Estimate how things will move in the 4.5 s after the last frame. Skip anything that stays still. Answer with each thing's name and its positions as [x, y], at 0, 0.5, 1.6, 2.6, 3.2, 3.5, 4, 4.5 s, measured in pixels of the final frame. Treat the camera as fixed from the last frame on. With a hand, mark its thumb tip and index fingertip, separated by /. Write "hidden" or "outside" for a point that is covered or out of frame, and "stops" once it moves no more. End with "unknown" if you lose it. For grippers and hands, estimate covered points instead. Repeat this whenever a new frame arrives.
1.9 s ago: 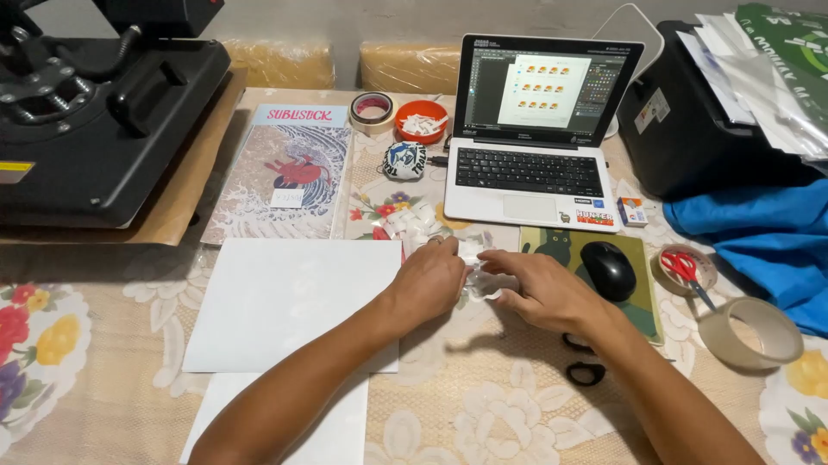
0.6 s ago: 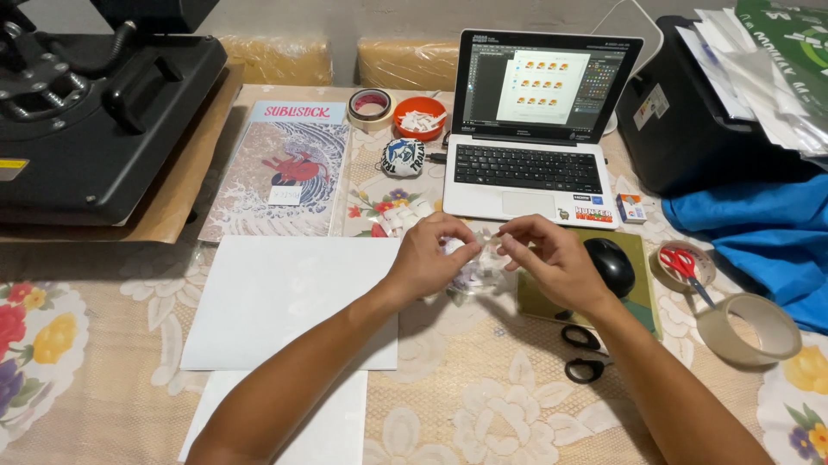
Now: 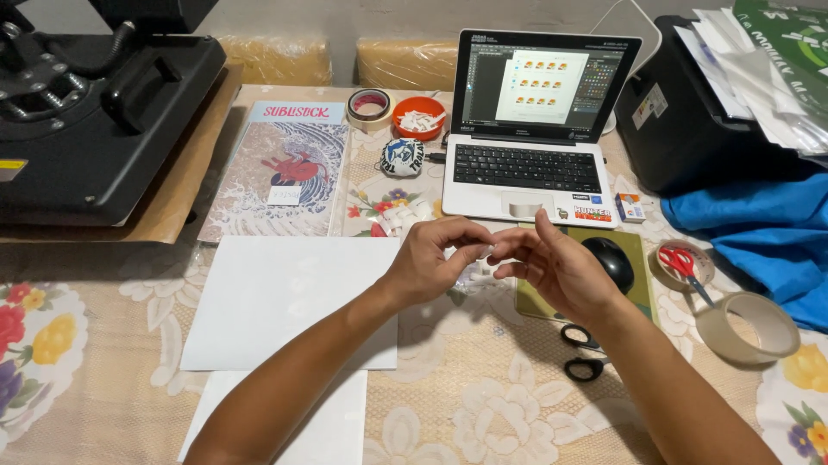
small white tape piece: [486, 249] [494, 241] [496, 248] [494, 242] [494, 242] [497, 246] [509, 230] [507, 243]
left hand: [487, 246]/[496, 239] [487, 247]/[489, 227] [486, 247]/[492, 236] [489, 252]/[489, 223] [488, 255]/[488, 227] [490, 257]/[490, 229] [503, 254]/[498, 216] [492, 253]/[486, 228]
right hand: [547, 213]/[493, 250] [545, 214]/[508, 230] [501, 259]/[506, 249] [501, 252]/[508, 241] [499, 254]/[508, 244] [502, 253]/[512, 244] [504, 242]/[517, 218] [499, 254]/[516, 234]

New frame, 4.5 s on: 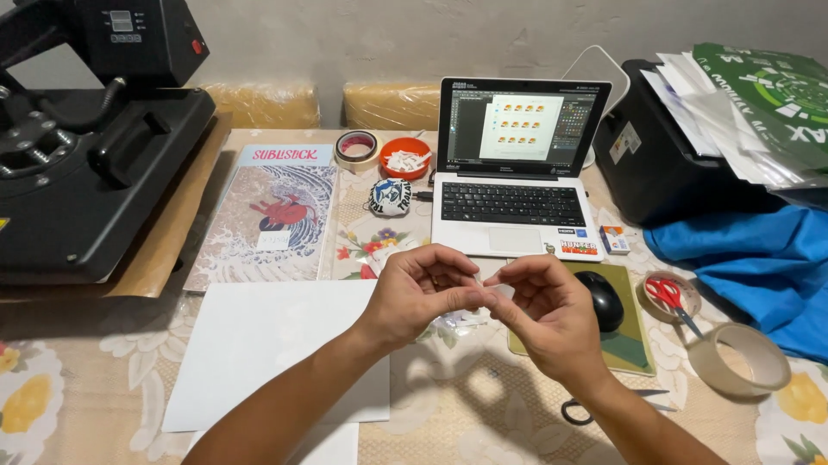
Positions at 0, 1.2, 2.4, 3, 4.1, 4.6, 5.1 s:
left hand: [481, 301]/[475, 275] [476, 286]/[459, 264] [473, 283]/[457, 260] [475, 289]/[469, 268] [474, 276]/[477, 301] [477, 280]/[480, 308] [481, 288]/[481, 316]
right hand: [488, 301]/[504, 279] [499, 290]/[504, 290] [496, 294]/[520, 269] [499, 288]/[515, 271] [497, 279]/[503, 262] [495, 283]/[509, 262] [491, 295]/[499, 267]

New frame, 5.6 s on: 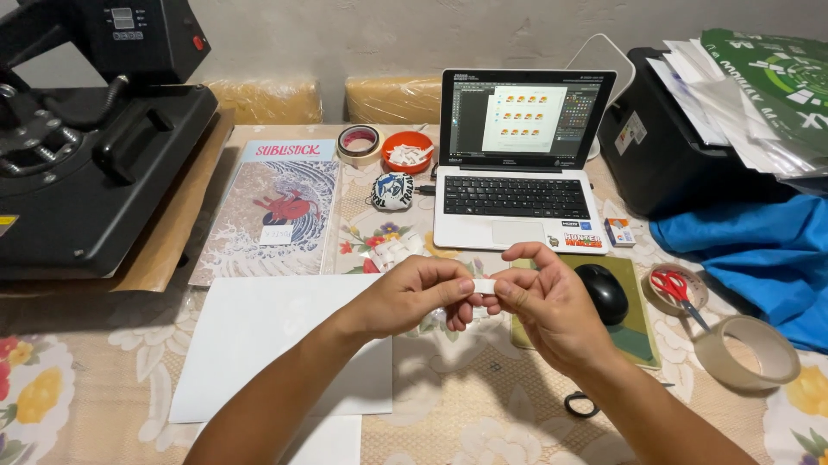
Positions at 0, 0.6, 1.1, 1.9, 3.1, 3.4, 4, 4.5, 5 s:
small white tape piece: [484, 285] [483, 286] [480, 285] [481, 283] [480, 268] [484, 267] [484, 266] [476, 277] [455, 304]
translucent tape backing strip: hidden hidden [469, 284] [460, 281] [411, 229] [394, 155] [394, 133] [424, 153] [424, 153]
left hand: [471, 284]/[480, 306] [481, 293]/[485, 297] [462, 283]/[463, 287] [456, 288]/[455, 276] [408, 229]/[404, 218] [393, 157]/[391, 151] [389, 131]/[392, 127] [398, 287]/[393, 261] [396, 299]/[374, 276]
right hand: [498, 285]/[505, 256] [496, 286]/[512, 253] [494, 285]/[512, 255] [487, 288]/[507, 257] [484, 279]/[502, 250] [492, 272]/[504, 257] [491, 272]/[501, 261] [477, 279]/[484, 293] [467, 317]/[460, 310]

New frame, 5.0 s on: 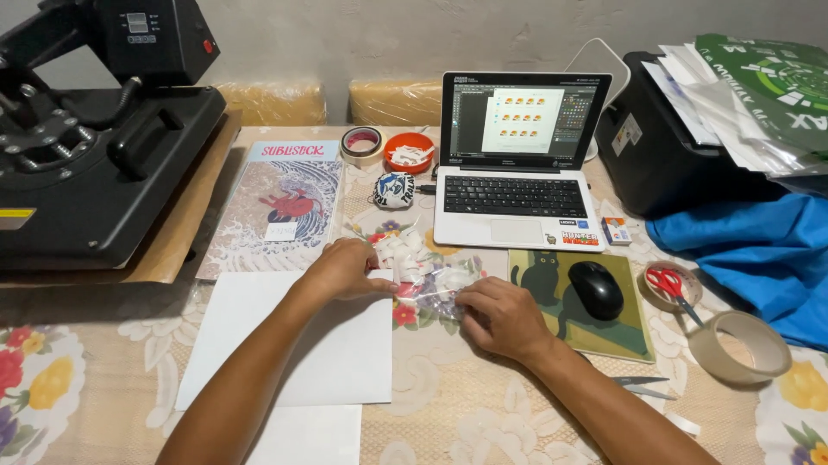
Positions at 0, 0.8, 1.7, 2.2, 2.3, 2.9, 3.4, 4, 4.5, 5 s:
white paper sheets: [292, 336] [300, 326] [421, 316] [425, 236] [431, 240] [418, 220] [404, 202] [411, 204] [398, 208] [396, 211]
left hand: [397, 292]/[376, 271] [374, 261]/[378, 256] [373, 265]/[376, 257] [365, 209]/[369, 202] [381, 229]/[387, 224] [407, 282]/[413, 272] [390, 264]/[400, 250] [417, 294]/[418, 290] [435, 308]/[426, 311] [436, 301]/[418, 314]
right hand: [465, 310]/[458, 303] [445, 312]/[452, 309] [516, 238]/[514, 224] [466, 281]/[483, 245] [478, 272]/[496, 237] [523, 240]/[543, 205] [524, 236]/[544, 221] [444, 312]/[447, 289] [448, 311]/[448, 303] [451, 308]/[452, 305]

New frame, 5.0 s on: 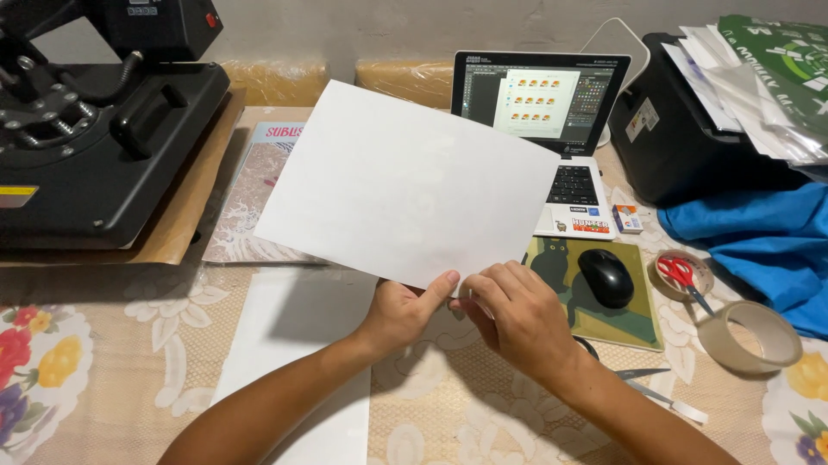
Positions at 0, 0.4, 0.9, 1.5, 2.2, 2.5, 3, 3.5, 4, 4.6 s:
white paper sheets: [413, 194] [410, 189] [410, 190] [405, 202] [378, 201] [373, 206] [400, 216] [410, 222] [437, 238] [442, 234]
left hand: [448, 287]/[429, 300] [451, 281]/[424, 302] [450, 275]/[415, 306] [458, 282]/[414, 326] [446, 270]/[410, 325] [441, 266]/[411, 315] [436, 257]/[429, 247] [444, 271]/[434, 266] [457, 276]/[447, 272] [461, 283]/[451, 276]
right hand: [465, 294]/[466, 291] [465, 295]/[468, 297] [464, 296]/[466, 292] [474, 305]/[478, 310] [459, 314]/[468, 323] [452, 318]/[461, 313] [450, 310]/[457, 302] [458, 292]/[466, 284] [482, 292]/[484, 303] [490, 288]/[477, 285]

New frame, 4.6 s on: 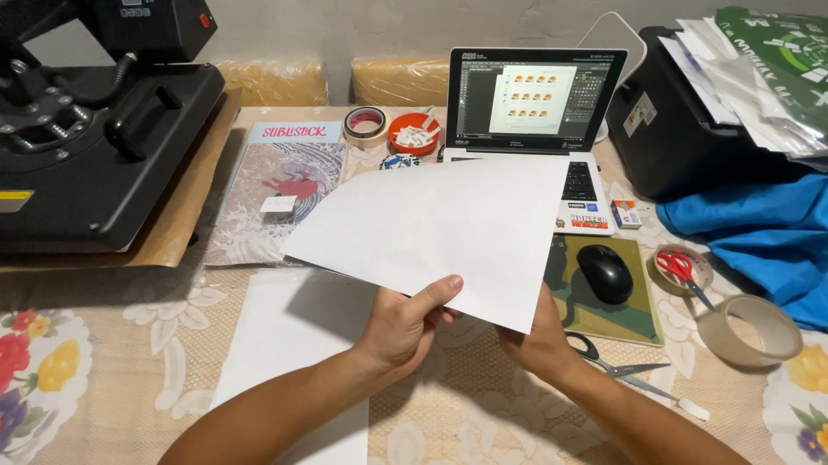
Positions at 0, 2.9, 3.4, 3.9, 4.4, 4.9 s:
white paper sheets: [437, 232] [334, 244] [337, 245] [353, 267] [371, 286] [350, 272]
left hand: [457, 281]/[447, 274] [345, 292]/[337, 253] [344, 312]/[339, 283] [355, 306]/[359, 306] [369, 324]/[375, 294] [399, 352]/[391, 302]

